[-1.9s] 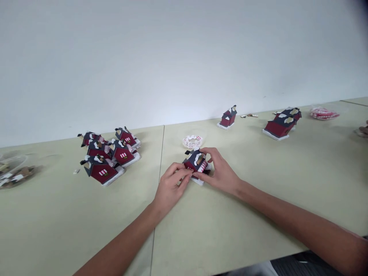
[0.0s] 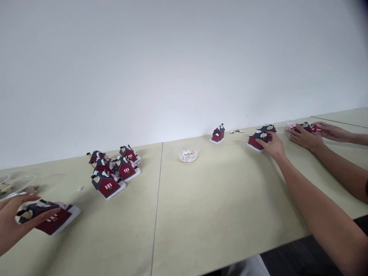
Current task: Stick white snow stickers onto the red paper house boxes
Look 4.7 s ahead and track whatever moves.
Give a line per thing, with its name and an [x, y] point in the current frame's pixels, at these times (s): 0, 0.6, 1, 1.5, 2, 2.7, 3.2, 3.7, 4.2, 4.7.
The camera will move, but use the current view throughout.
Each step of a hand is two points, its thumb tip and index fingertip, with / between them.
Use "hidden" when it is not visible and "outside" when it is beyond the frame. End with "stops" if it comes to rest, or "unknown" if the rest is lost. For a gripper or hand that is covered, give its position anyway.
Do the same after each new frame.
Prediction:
red paper house: [115, 206] [54, 214] [54, 214] [54, 214] [54, 214] [54, 214] [54, 214] hidden hidden hidden
red paper house: [258, 140] [209, 162] [215, 160] [212, 162] [193, 165] [192, 170] stops
pink-and-white striped sticker: [116, 209] [54, 216] [54, 216] [54, 216] [54, 216] [54, 216] hidden hidden hidden hidden
pink-and-white striped sticker: hidden hidden hidden [192, 142] [188, 174] [191, 177] stops
right hand: [256, 139]/[265, 133] [207, 162]/[211, 150] [213, 163]/[217, 147] [210, 171]/[210, 149] [193, 173]/[195, 150] [193, 180]/[192, 157] stops

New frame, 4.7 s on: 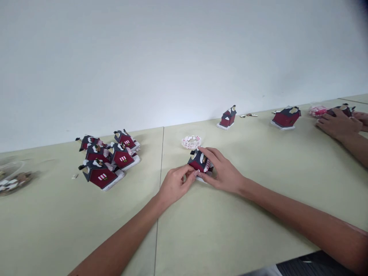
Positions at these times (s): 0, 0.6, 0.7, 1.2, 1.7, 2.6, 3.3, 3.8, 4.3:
red paper house: [200, 164] [199, 164] [199, 164] [199, 165] [200, 164] [186, 187] [115, 210] outside outside
pink-and-white striped sticker: [197, 172] [197, 171] [197, 170] [195, 169] [197, 169] [190, 186] hidden hidden outside
left hand: [197, 173]/[197, 176] [196, 172]/[196, 175] [196, 172]/[196, 175] [195, 169]/[194, 175] [196, 171]/[190, 172] [193, 191]/[191, 170] unknown
right hand: [200, 174]/[198, 148] [200, 174]/[198, 149] [199, 173]/[198, 149] [200, 172]/[197, 150] [202, 172]/[199, 149] [216, 176]/[206, 161] [320, 158]/[323, 157] unknown

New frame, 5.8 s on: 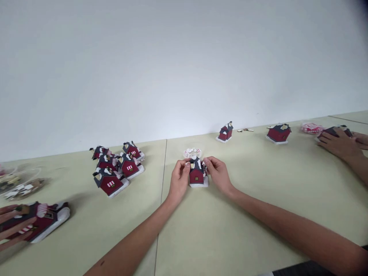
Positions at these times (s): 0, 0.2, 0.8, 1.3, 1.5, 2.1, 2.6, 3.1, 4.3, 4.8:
red paper house: [198, 173] [199, 173] [199, 174] [200, 173] [200, 173] [200, 174] [200, 174] [201, 176] [203, 178] [203, 178]
white snow sticker: [204, 163] [209, 162] [209, 160] [211, 159] [209, 160] [206, 162] [230, 141] stops
pink-and-white striped sticker: [187, 163] [189, 165] [190, 165] [190, 165] [190, 164] [190, 165] [190, 165] [192, 166] stops
left hand: [189, 164]/[189, 168] [192, 165]/[191, 169] [192, 165]/[192, 169] [192, 165]/[192, 169] [192, 165]/[192, 169] [192, 165]/[192, 170] [192, 165]/[192, 170] [194, 167]/[194, 171] [195, 170]/[197, 171] [195, 169]/[197, 171]
right hand: [205, 159]/[202, 165] [210, 158]/[208, 161] [211, 158]/[209, 157] [211, 160]/[214, 157] [211, 160]/[215, 162] [206, 164]/[209, 167] [208, 161]/[212, 173] [207, 162]/[216, 174] [208, 162]/[214, 174] [207, 160]/[212, 173]

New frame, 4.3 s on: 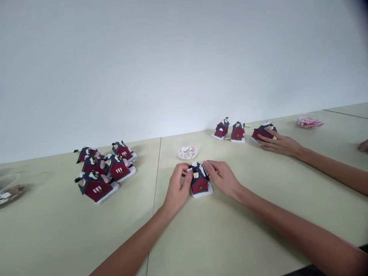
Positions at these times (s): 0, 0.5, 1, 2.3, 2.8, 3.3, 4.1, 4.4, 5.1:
red paper house: [200, 181] [199, 181] [199, 181] [194, 169] [198, 183] [194, 169] [198, 178] [198, 175] [200, 173]
pink-and-white striped sticker: [189, 169] [189, 170] [189, 169] hidden [187, 169] [176, 168] [186, 180] stops
left hand: [191, 172]/[193, 173] [191, 172]/[193, 173] [190, 171]/[192, 172] [189, 170]/[192, 172] [189, 170]/[192, 172] [179, 169]/[179, 173] [188, 179]/[179, 190] [189, 178]/[183, 181] [188, 177]/[186, 179]

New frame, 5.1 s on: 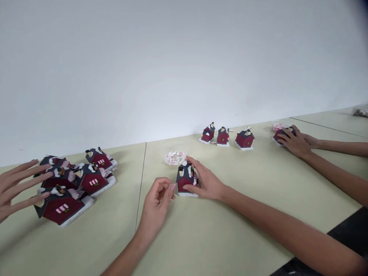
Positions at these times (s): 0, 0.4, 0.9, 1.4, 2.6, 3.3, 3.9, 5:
pink-and-white striped sticker: [173, 186] [177, 189] [181, 190] [178, 189] [177, 188] [178, 188] [180, 188] hidden
left hand: [175, 185]/[173, 187] [178, 188]/[177, 189] [181, 191]/[182, 194] [179, 188]/[179, 190] [178, 186]/[174, 189] [179, 187]/[174, 191] [178, 188]/[169, 178] unknown
right hand: [185, 189]/[186, 157] [185, 188]/[186, 157] [184, 190]/[185, 157] [182, 197]/[182, 160] [181, 193]/[182, 161] [181, 192]/[181, 162] [183, 195]/[183, 160] [211, 142]/[212, 144]

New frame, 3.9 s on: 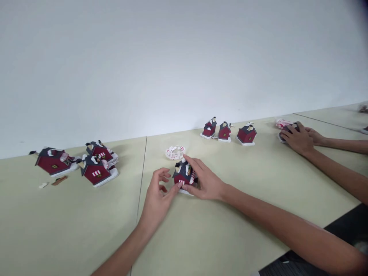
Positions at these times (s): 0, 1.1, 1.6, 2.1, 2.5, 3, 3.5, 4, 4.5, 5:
red paper house: [185, 176] hidden hidden [18, 216] stops
red paper house: [209, 129] [209, 129] [209, 129] [209, 129] [209, 129] [209, 129] [208, 128] [206, 132] [207, 157] [196, 166]
white snow sticker: [214, 138] [214, 138] [217, 139] [217, 140] [210, 141] [193, 151] [194, 152] [191, 150] [196, 149] [189, 153]
pink-and-white striped sticker: [181, 182] hidden hidden [1, 218] stops
right hand: [184, 189]/[184, 155] [212, 138]/[213, 140] [213, 139]/[216, 141] [213, 142]/[214, 140] [209, 138]/[206, 140] [192, 151]/[189, 155] [208, 125]/[216, 116] [205, 127]/[211, 119] [211, 151]/[208, 139] [197, 163]/[193, 152]

